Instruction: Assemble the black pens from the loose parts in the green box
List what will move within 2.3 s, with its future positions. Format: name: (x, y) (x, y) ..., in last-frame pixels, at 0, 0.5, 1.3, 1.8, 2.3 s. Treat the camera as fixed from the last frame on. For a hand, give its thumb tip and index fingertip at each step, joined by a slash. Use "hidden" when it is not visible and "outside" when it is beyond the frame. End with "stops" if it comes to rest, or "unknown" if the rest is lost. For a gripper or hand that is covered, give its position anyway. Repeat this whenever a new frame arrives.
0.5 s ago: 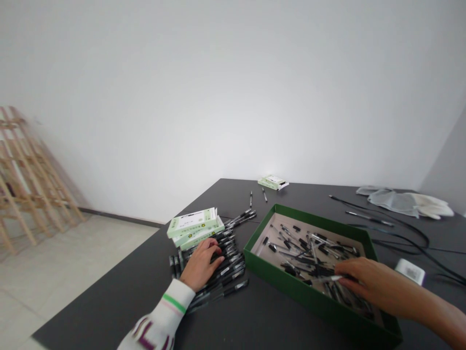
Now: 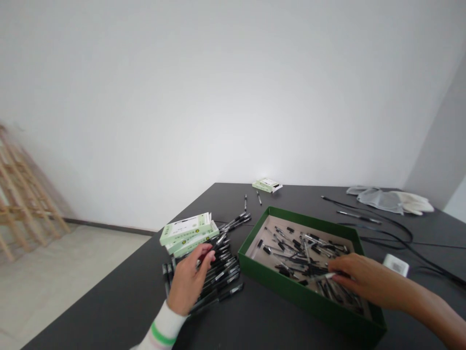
clear pen barrel with black grip: (320, 277) (318, 278) (317, 276) (319, 270) (317, 250)
right hand: (333, 277)/(334, 284) (332, 279)/(334, 287) (332, 276)/(328, 279) (332, 268)/(328, 269) (333, 252)/(345, 266)

